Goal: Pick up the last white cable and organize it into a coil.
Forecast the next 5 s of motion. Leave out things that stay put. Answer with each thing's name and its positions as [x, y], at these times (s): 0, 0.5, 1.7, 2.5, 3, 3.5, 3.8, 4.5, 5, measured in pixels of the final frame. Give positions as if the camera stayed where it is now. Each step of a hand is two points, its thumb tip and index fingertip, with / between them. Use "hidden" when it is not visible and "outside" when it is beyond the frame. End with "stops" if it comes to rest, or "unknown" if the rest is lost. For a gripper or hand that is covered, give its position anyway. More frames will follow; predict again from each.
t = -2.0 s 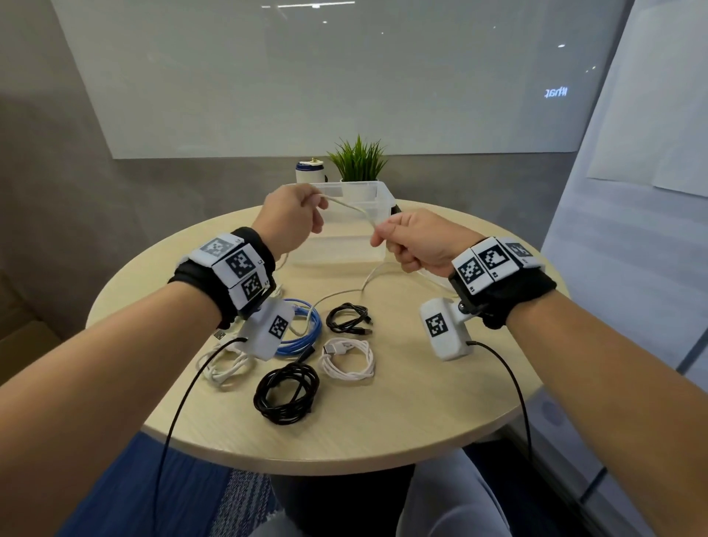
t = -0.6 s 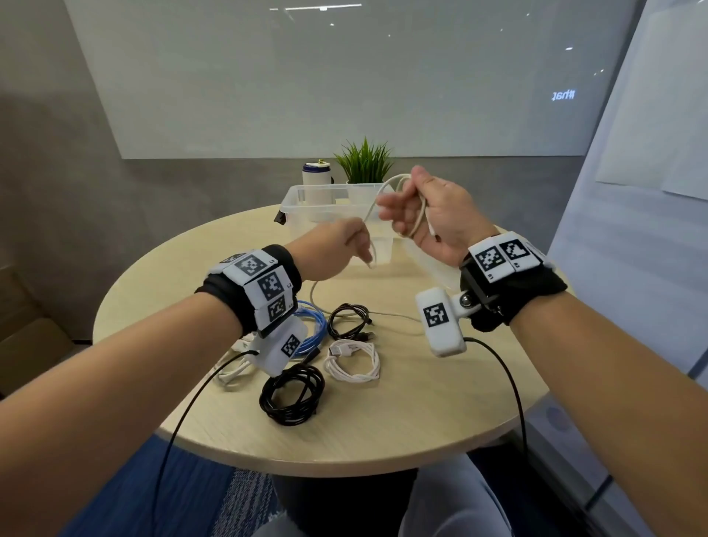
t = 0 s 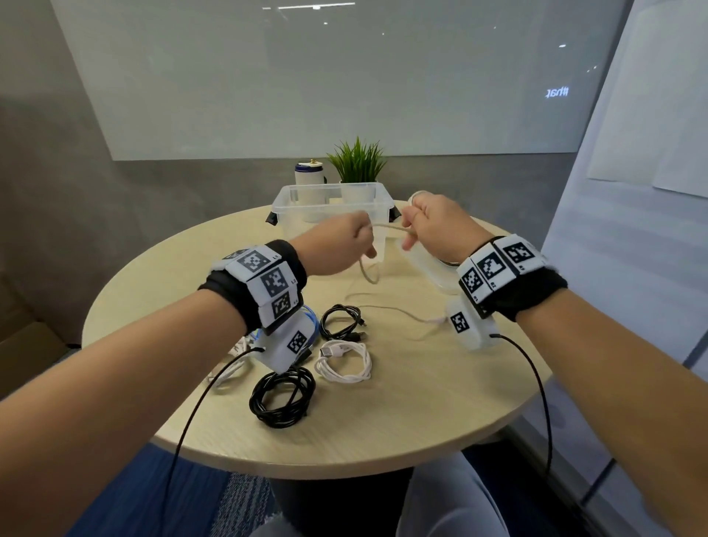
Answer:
off-white USB cable: [382, 235] [379, 229] [391, 219] [406, 223] [387, 236] [373, 241] [380, 238] [361, 233] [361, 224]
left hand: [369, 224]/[371, 238] [369, 232]/[371, 246] [377, 231]/[382, 246] [402, 240]/[399, 257] [386, 194]/[380, 222] [367, 204]/[362, 229] [350, 233]/[352, 236] [340, 205]/[340, 214] [352, 199]/[359, 220]
right hand: [408, 206]/[407, 224] [422, 173]/[424, 201] [415, 164]/[418, 197] [397, 185]/[396, 210] [388, 176]/[400, 211] [373, 213]/[376, 237] [384, 213]/[378, 226] [361, 211]/[360, 225] [367, 205]/[362, 218]

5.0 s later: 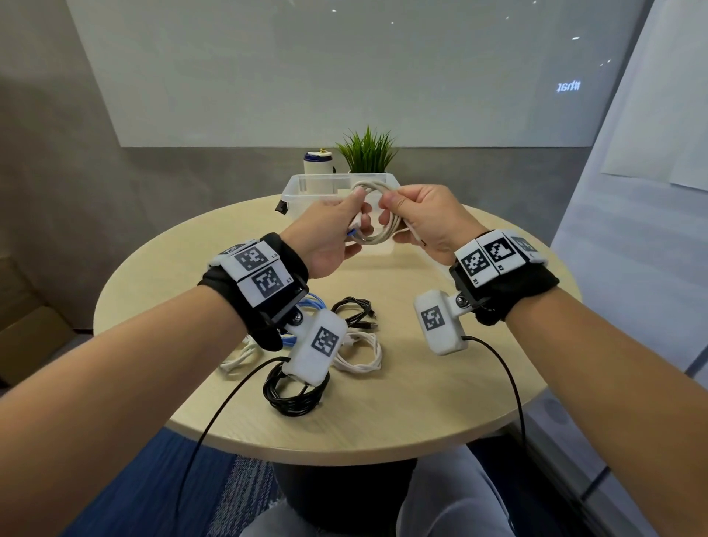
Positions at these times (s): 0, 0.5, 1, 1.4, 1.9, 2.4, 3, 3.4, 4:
off-white USB cable: [375, 214] [369, 231] [379, 235] [391, 231] [387, 238] [396, 233] [388, 225] [391, 216] [383, 223]
left hand: [366, 187]/[373, 208] [363, 191]/[366, 229] [378, 192]/[373, 237] [393, 228]/[364, 237] [382, 248]/[371, 249] [374, 249]/[358, 246] [357, 214]/[356, 221] [376, 207]/[385, 211] [369, 185]/[374, 234]
right hand: [381, 194]/[376, 207] [383, 212]/[368, 217] [380, 187]/[382, 215] [390, 187]/[391, 209] [383, 198]/[383, 219] [383, 191]/[416, 222] [385, 174]/[402, 209] [394, 167]/[402, 211] [384, 175]/[392, 210]

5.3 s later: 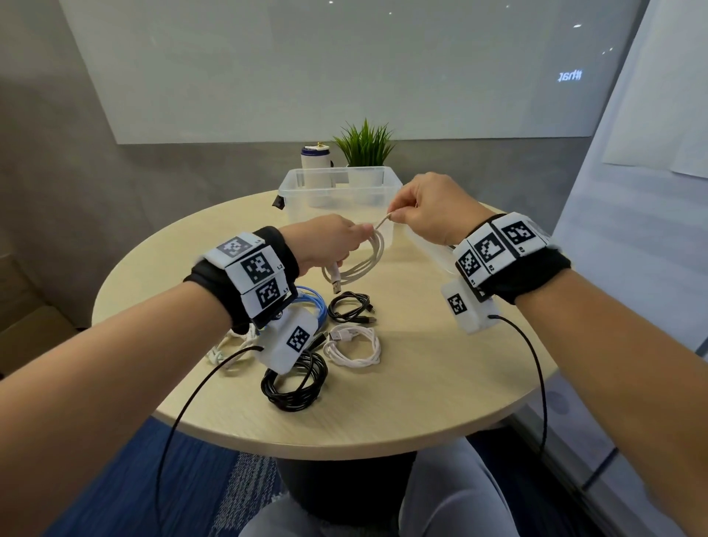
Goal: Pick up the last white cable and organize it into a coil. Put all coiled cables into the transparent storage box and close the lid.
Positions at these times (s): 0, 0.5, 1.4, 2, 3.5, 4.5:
off-white USB cable: [356, 256] [363, 246] [363, 224] [364, 218] [364, 245] [358, 159]
small thin black cable coil: [351, 308] [351, 308] [351, 308] [351, 308] [358, 306] [295, 135]
left hand: [372, 223]/[360, 253] [363, 208]/[368, 233] [351, 181]/[356, 207] [365, 235]/[362, 223] [352, 320]/[339, 320] [306, 157]/[299, 156]
right hand: [390, 210]/[385, 217] [370, 224]/[380, 216] [375, 190]/[354, 205] [374, 191]/[368, 196] [381, 232]/[376, 237] [373, 156]/[372, 154]

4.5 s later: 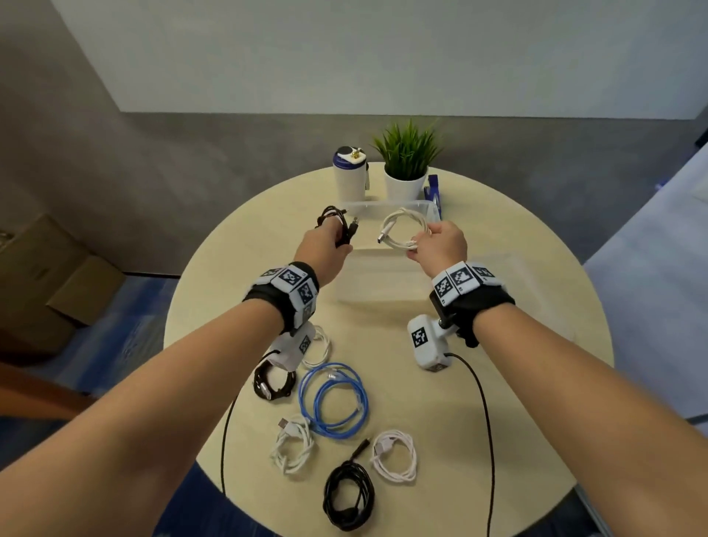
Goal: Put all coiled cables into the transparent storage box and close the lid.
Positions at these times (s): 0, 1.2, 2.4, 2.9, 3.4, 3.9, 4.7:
off-white USB cable: [403, 228] [400, 292] hidden [403, 286] [403, 286] [403, 286] hidden
small thin black cable coil: [336, 225] hidden [363, 293] stops
bright white cable coil: [394, 456] [394, 456] [394, 456] [394, 456] [398, 424] [389, 243] [398, 296]
small thin white cable coil: [316, 347] [316, 347] [316, 347] [316, 347] [316, 326] [331, 234] [354, 263]
left hand: [349, 244]/[339, 238] [368, 308]/[355, 303] [361, 273]/[353, 264] [302, 335]/[294, 322] [305, 315]/[306, 311] [312, 229]/[311, 221] [348, 241]/[348, 245]
right hand: [421, 235]/[420, 227] [404, 289]/[398, 281] [380, 282]/[386, 283] [384, 430]/[386, 409] [394, 409]/[391, 401] [391, 234]/[396, 234] [390, 254]/[389, 257]

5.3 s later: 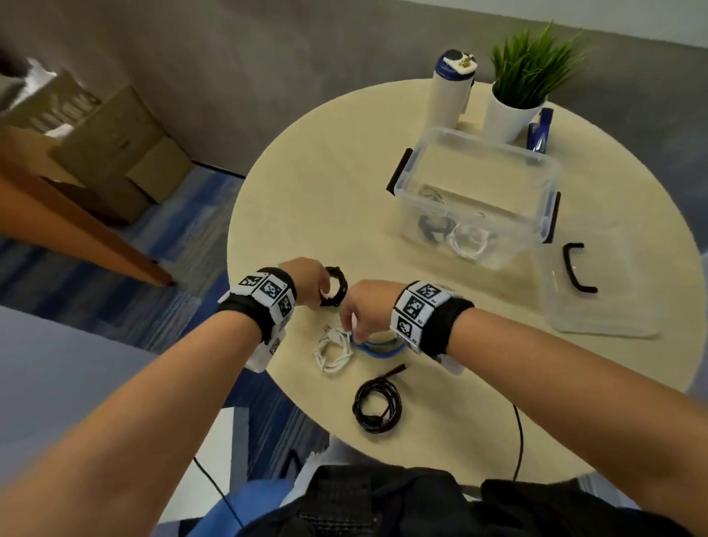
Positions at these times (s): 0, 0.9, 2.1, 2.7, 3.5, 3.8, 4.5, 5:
tightly wound black cable coil: [332, 287] [324, 212] [408, 151] [448, 205] [444, 227] [444, 227] hidden hidden
twisted white USB cable coil: [333, 350] [370, 230] [431, 177] [499, 190] [521, 228] stops
blue ethernet cable coil: [379, 342] [390, 287] [429, 311] stops
large black cable coil: [377, 405] [377, 405] [377, 405] [377, 405] [377, 405] [377, 405] [456, 258] [452, 223]
left hand: [318, 302]/[326, 288] [325, 223]/[321, 222] [397, 166]/[400, 158] [442, 190]/[429, 199] [380, 387]/[381, 362] [375, 380]/[372, 373] [433, 249]/[434, 237] [437, 209]/[427, 203]
right hand: [354, 340]/[347, 330] [373, 229]/[377, 238] [428, 195]/[430, 189] [494, 208]/[496, 212] [488, 220]/[475, 219] [494, 229]/[476, 222] [500, 243]/[488, 235] [487, 241]/[480, 233]

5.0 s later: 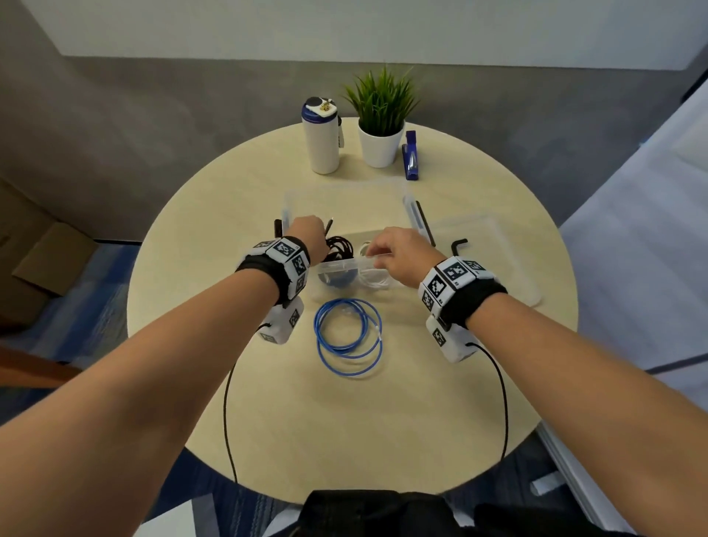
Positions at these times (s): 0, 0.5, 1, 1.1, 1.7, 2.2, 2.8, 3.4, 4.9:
blue ethernet cable coil: [348, 335] [348, 335] [351, 335] [354, 328] [344, 267] [348, 281] [352, 275] [355, 277] [357, 243]
large black cable coil: [336, 252] [322, 229] [322, 229] [322, 229] [322, 229] [322, 229] [322, 229] [322, 229] hidden
left hand: [328, 241]/[319, 237] [353, 302]/[340, 294] [330, 311]/[324, 311] [330, 308]/[327, 307] [312, 228]/[311, 255] [324, 243]/[322, 268] [308, 221]/[332, 236] [329, 217]/[334, 227] [310, 195]/[319, 208]
right hand: [376, 260]/[368, 254] [369, 243]/[361, 233] [355, 304]/[358, 279] [363, 318]/[365, 295] [367, 252]/[364, 258] [379, 216]/[373, 220] [355, 224]/[345, 239] [352, 219]/[349, 240] [372, 190]/[379, 219]

